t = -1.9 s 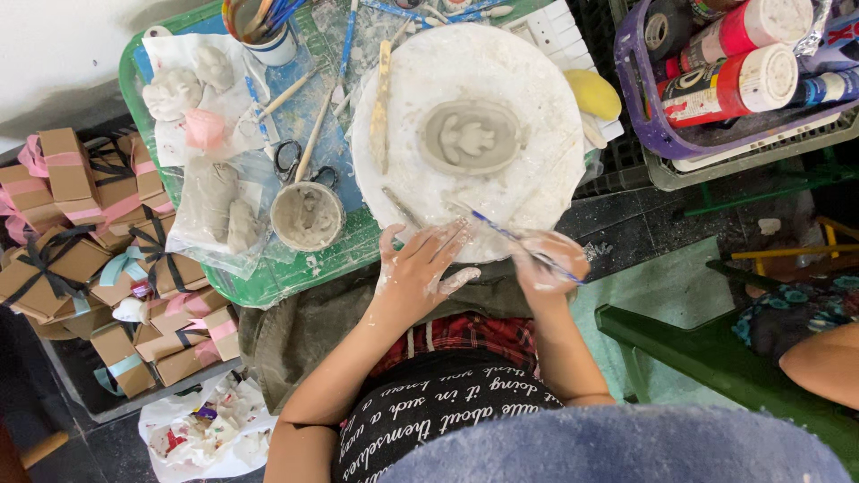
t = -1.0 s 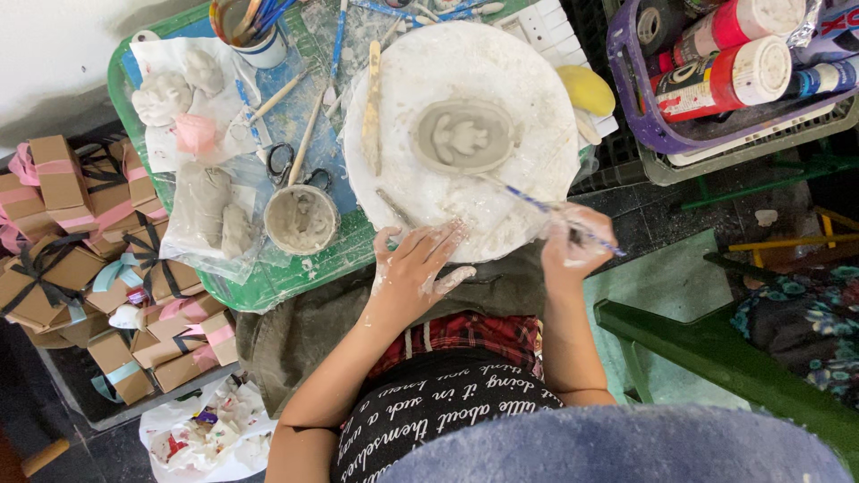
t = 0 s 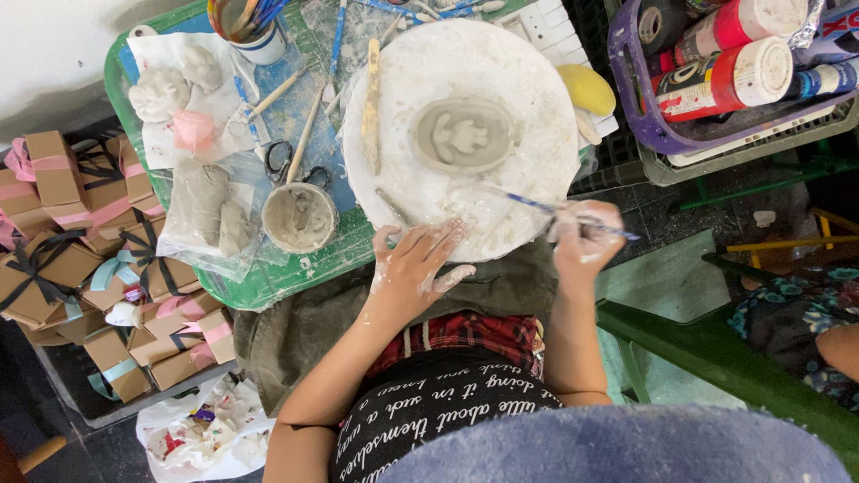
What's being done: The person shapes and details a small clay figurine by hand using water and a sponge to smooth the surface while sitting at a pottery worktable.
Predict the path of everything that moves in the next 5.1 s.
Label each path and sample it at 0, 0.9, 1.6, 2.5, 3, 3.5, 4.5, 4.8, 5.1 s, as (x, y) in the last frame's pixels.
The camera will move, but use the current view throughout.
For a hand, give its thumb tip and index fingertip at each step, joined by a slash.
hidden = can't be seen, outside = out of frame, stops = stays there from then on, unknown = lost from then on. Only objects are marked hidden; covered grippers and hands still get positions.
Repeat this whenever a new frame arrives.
blue paintbrush: (558, 211) (592, 186) (590, 192) (576, 190) (567, 192) (572, 192) (567, 201) (568, 202) (552, 203)
left hand: (468, 267)/(459, 230) (456, 262)/(446, 227) (468, 266)/(456, 229) (481, 274)/(476, 232) (478, 224)/(462, 175) (468, 227)/(460, 177) (460, 213)/(445, 173) (441, 212)/(429, 163) (458, 223)/(439, 177)
right hand: (569, 208)/(581, 206) (599, 187)/(611, 185) (616, 183)/(622, 185) (585, 186)/(598, 184) (584, 192)/(592, 191) (589, 191)/(595, 190) (587, 200)/(594, 199) (588, 200)/(593, 200) (579, 203)/(584, 201)

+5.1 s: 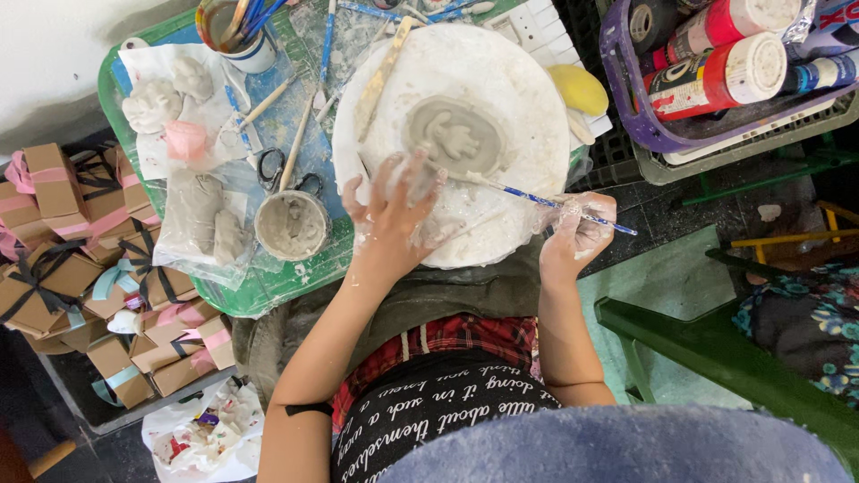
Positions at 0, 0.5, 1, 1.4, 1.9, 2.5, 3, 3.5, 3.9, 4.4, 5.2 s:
blue paintbrush: (548, 203) (542, 205) (549, 194) (523, 207) (557, 214) (540, 223) (539, 220) (547, 217) (557, 212) (568, 222) (544, 222)
left hand: (453, 224)/(433, 178) (455, 231)/(439, 175) (430, 218)/(414, 165) (430, 217)/(387, 160) (431, 230)/(382, 169) (443, 234)/(393, 174) (453, 240)/(400, 178) (453, 242)/(403, 182) (453, 243)/(404, 184) (454, 256)/(412, 192) (448, 245)/(399, 181)
right hand: (574, 203)/(580, 201) (567, 204)/(571, 204) (573, 192)/(575, 193) (536, 211)/(546, 203) (559, 217)/(563, 215) (540, 218)/(544, 219) (546, 220)/(548, 216) (555, 220)/(557, 214) (562, 218)/(565, 213) (570, 221)/(579, 218) (544, 216)/(547, 215)

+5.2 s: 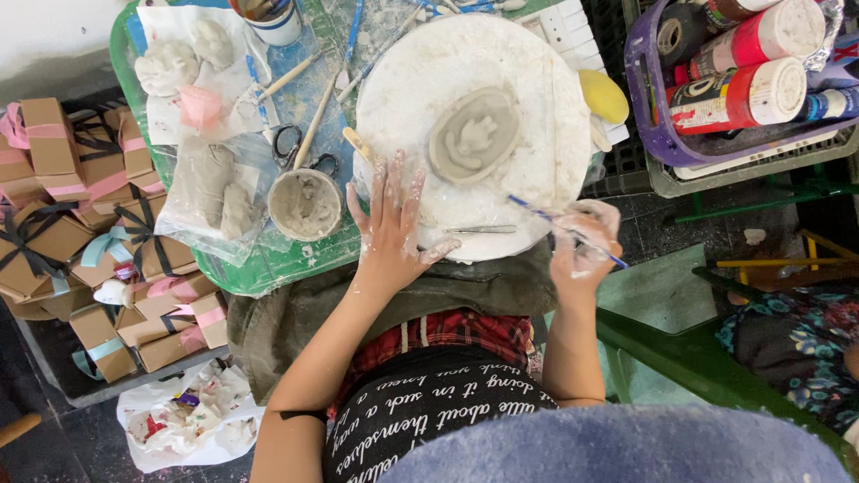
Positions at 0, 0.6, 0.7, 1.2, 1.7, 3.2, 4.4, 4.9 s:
blue paintbrush: (558, 225) (563, 205) (584, 202) (584, 192) (571, 190) (510, 202) stops
left hand: (460, 241)/(418, 172) (459, 242)/(418, 172) (459, 242)/(419, 172) (458, 243)/(419, 172) (458, 243)/(418, 171) (239, 240)/(208, 200) (281, 225)/(276, 216) (290, 216)/(286, 214)
right hand: (557, 219)/(561, 218) (576, 205)/(579, 200) (592, 200)/(595, 197) (592, 187)/(592, 188) (579, 184)/(578, 184) (541, 171)/(551, 172) (312, 209)/(295, 205) (333, 205)/(303, 195)

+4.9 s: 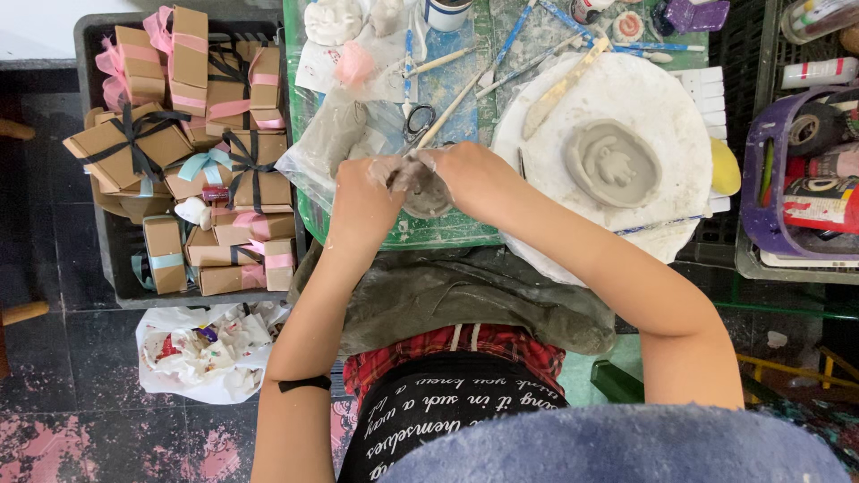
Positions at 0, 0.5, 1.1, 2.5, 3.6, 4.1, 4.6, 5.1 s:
left hand: (413, 171)/(410, 169) (399, 169)/(404, 178) (407, 167)/(412, 184) (372, 123)/(415, 110) (374, 143)/(377, 122) (359, 157)/(381, 146) (372, 161)/(373, 131) (373, 157)/(386, 144)
right hand: (446, 176)/(422, 157) (444, 155)/(438, 164) (443, 154)/(454, 172) (419, 159)/(424, 171) (464, 126)/(407, 125) (416, 166)/(389, 138) (418, 172)/(396, 134) (424, 166)/(415, 164)

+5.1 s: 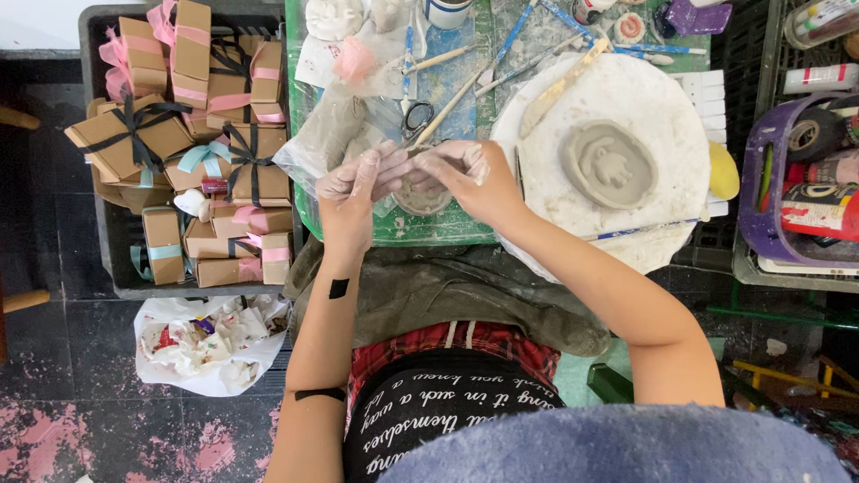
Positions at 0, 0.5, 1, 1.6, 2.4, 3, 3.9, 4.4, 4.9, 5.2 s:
blue paintbrush: (631, 231) (631, 231) (631, 231) (631, 231) (682, 266) (687, 280) (642, 256) (621, 249) (635, 284) (621, 265)
flat wooden modeling knife: (561, 87) (561, 87) (561, 87) (561, 87) (561, 87) (561, 87) (561, 87) (561, 87) (561, 87) (517, 128)
left hand: (375, 156)/(389, 144) (395, 173)/(391, 161) (404, 184)/(415, 158) (514, 230)/(524, 203) (459, 70)/(459, 53) (496, 178)/(503, 143) (505, 250)/(509, 227) (506, 244)/(511, 227) (507, 207)/(509, 182) (543, 112)/(539, 71)
right hand: (426, 166)/(417, 164) (431, 174)/(416, 158) (460, 175)/(445, 141) (703, 221)/(730, 213) (779, 278)/(798, 269) (683, 278)/(698, 279) (646, 264)/(655, 258) (626, 258)/(642, 259) (642, 291)/(653, 283) (629, 273)/(635, 265)

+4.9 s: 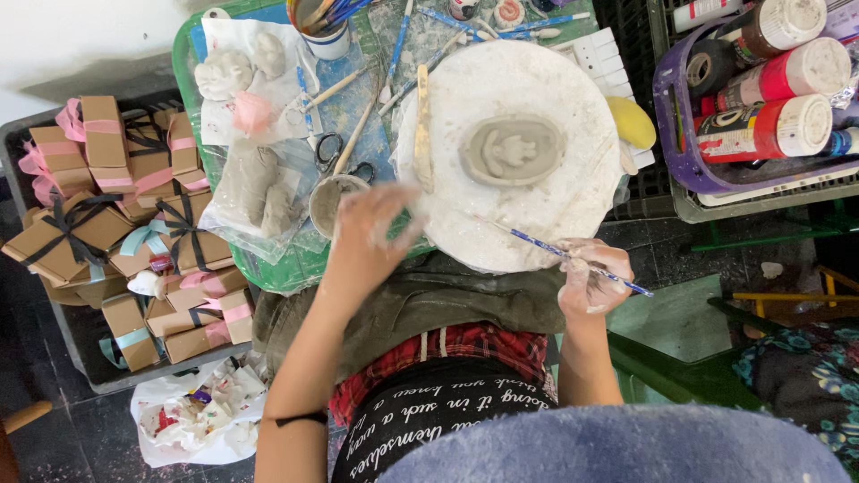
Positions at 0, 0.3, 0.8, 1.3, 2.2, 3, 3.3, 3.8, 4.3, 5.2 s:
blue paintbrush: (566, 255) (548, 241) (506, 227) (414, 240) (434, 278) (433, 262) (420, 271) (479, 255) (469, 198) (537, 191)
flat wooden modeling knife: (423, 129) (424, 133) (344, 161) (283, 178) (350, 254) (404, 254) (383, 254) (420, 252) (387, 224) (446, 196)
small cup of clay slip: (337, 205) (337, 205) (337, 205) (337, 205) (337, 205) (337, 205) (340, 223) (312, 215) (328, 233) (315, 243)
left hand: (421, 217)/(414, 193) (432, 114)/(412, 78) (339, 151)/(337, 136) (287, 182)/(278, 166) (369, 272)/(366, 262) (379, 247)/(297, 203) (382, 245)/(314, 200) (350, 240)/(278, 197) (367, 253)/(290, 216) (360, 263)/(270, 229)
right hand: (575, 260)/(585, 249) (557, 247)/(561, 237) (516, 233)/(517, 222) (414, 245)/(412, 240) (386, 289)/(400, 267) (438, 275)/(431, 275) (428, 291)/(417, 286) (470, 270)/(474, 278) (447, 216)/(467, 214) (506, 196)/(530, 198)

